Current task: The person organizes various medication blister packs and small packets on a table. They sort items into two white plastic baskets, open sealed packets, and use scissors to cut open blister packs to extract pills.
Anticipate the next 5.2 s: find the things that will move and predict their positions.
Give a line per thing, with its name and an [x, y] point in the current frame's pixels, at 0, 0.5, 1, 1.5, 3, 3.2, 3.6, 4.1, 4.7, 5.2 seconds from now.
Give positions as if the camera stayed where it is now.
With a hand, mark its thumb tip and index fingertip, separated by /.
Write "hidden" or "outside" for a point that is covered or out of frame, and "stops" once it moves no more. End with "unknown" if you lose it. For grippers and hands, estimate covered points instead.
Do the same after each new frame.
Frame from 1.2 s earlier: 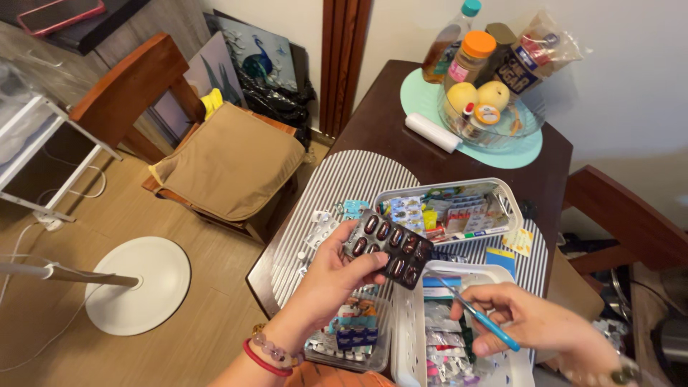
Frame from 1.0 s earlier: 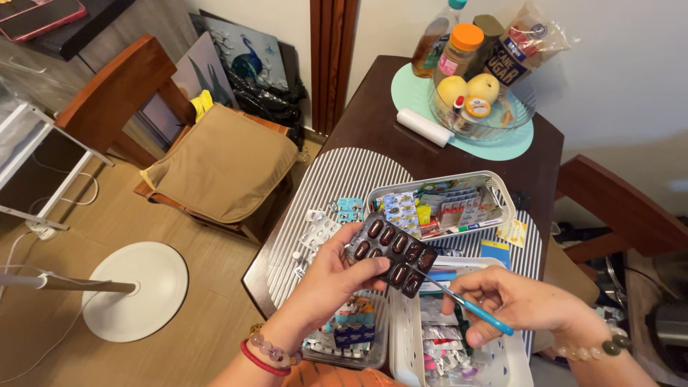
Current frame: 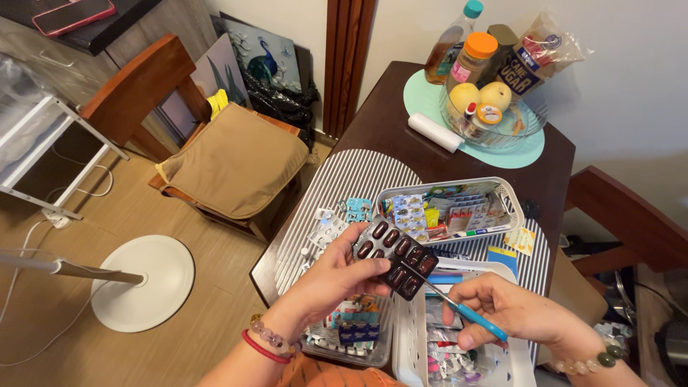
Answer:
dark brown capsule blister pack: [396, 258] [394, 255] [398, 253] [395, 239] [400, 265] [400, 267] [404, 272] [363, 246] [360, 248] [352, 247]
blue-handled scissors: [460, 309] [456, 308] [443, 305] [438, 305] [468, 294] [465, 297] [461, 303] [533, 287] hidden hidden
left hand: [386, 265]/[384, 231] [389, 271]/[385, 230] [393, 275]/[390, 226] [390, 265]/[378, 213] [394, 296]/[407, 249] [395, 297]/[409, 251] [398, 300]/[414, 254] [364, 273]/[373, 229] [362, 269]/[360, 233] [360, 272]/[357, 233]
right hand: [461, 345]/[452, 326] [456, 343]/[457, 329] [437, 334]/[441, 326] [435, 339]/[430, 322] [485, 332]/[470, 314] [482, 335]/[468, 316] [474, 337]/[466, 322] [525, 313]/[506, 274] [513, 317]/[520, 308] [397, 366]/[388, 358]

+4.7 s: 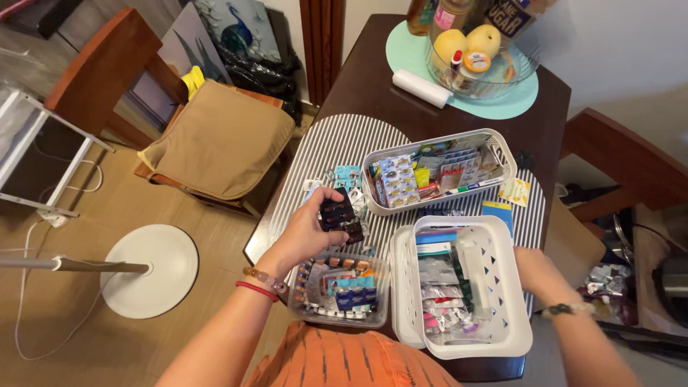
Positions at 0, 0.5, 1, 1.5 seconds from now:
right hand: [503, 268]/[510, 259] [389, 328]/[379, 322] [376, 318]/[376, 315] [365, 246]/[367, 241]

